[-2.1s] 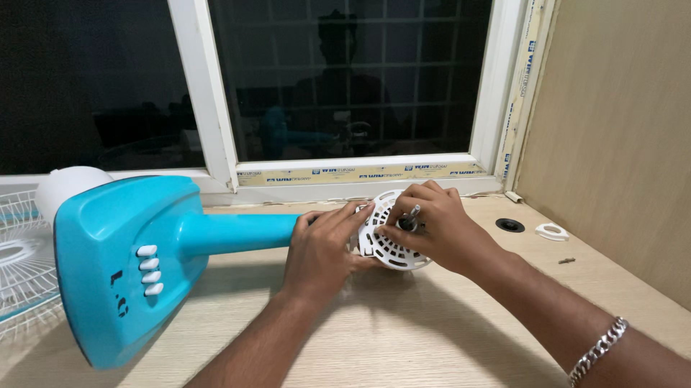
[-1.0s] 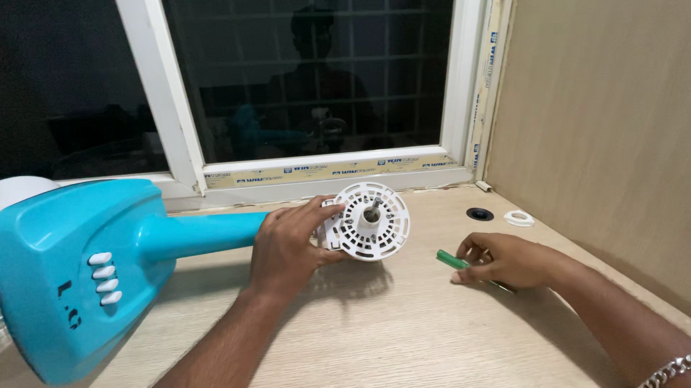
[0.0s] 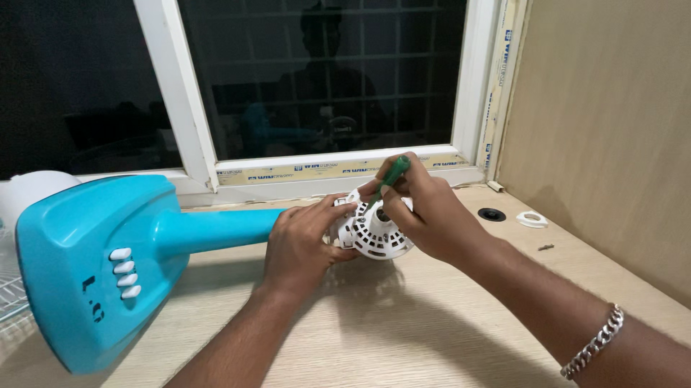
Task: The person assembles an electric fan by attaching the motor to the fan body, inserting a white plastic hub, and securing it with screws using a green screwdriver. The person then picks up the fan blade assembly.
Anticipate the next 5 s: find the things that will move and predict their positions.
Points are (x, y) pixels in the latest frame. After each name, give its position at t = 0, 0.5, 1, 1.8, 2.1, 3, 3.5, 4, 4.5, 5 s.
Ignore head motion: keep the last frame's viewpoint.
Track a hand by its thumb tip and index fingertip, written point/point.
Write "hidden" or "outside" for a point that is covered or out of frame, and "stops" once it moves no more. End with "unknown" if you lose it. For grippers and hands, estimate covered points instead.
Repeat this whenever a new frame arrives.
green screwdriver: (388, 181) (391, 190) (393, 192) (385, 195) (372, 191) (374, 199) (375, 203) (373, 202) (371, 200) (364, 208)
right hand: (386, 190)/(383, 180) (384, 198)/(391, 184) (385, 198)/(393, 184) (376, 210)/(378, 186) (367, 208)/(360, 164) (368, 209)/(348, 187) (367, 215)/(354, 188) (365, 216)/(348, 192) (374, 211)/(355, 184) (367, 211)/(346, 188)

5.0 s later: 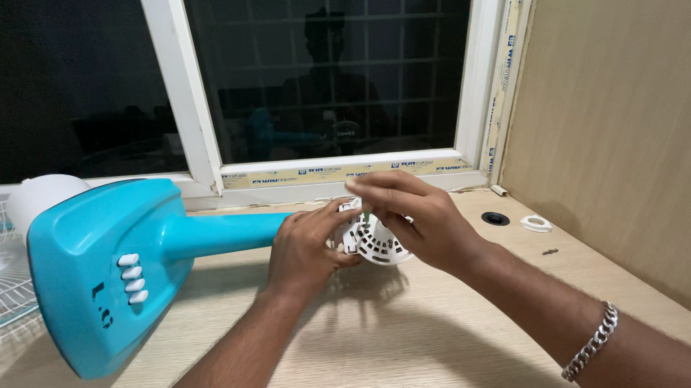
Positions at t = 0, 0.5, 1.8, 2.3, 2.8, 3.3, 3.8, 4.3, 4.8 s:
green screwdriver: (367, 212) hidden hidden (371, 200) (369, 204) (369, 209) (385, 202) (380, 203) (495, 211)
left hand: (360, 259)/(355, 213) (361, 260)/(353, 213) (359, 261)/(353, 213) (359, 260)/(355, 213) (359, 260)/(355, 212) (361, 261)/(355, 210) (361, 260)/(355, 210) (359, 260)/(354, 212) (356, 279)/(356, 217)
right hand: (370, 215)/(350, 193) (363, 218)/(347, 201) (367, 219)/(350, 192) (372, 208)/(348, 187) (373, 209)/(352, 185) (374, 203)/(354, 181) (377, 214)/(365, 179) (372, 218)/(386, 187) (473, 182)/(472, 172)

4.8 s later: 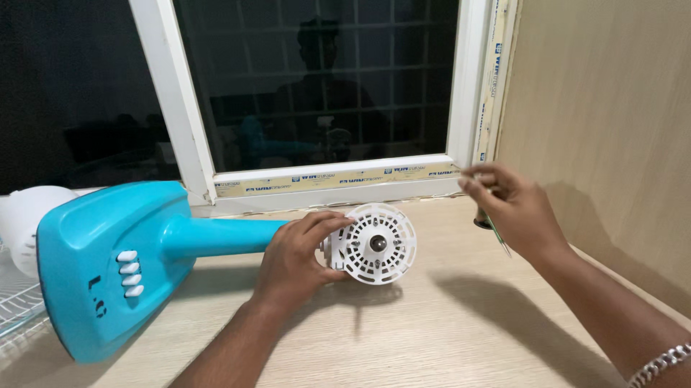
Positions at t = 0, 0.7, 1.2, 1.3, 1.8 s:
green screwdriver: (488, 216) (506, 266) (507, 278) (507, 278) hidden
right hand: (466, 188)/(465, 178) (488, 263)/(478, 253) (485, 250)/(483, 250) (485, 250)/(485, 249) (464, 246)/(483, 258)

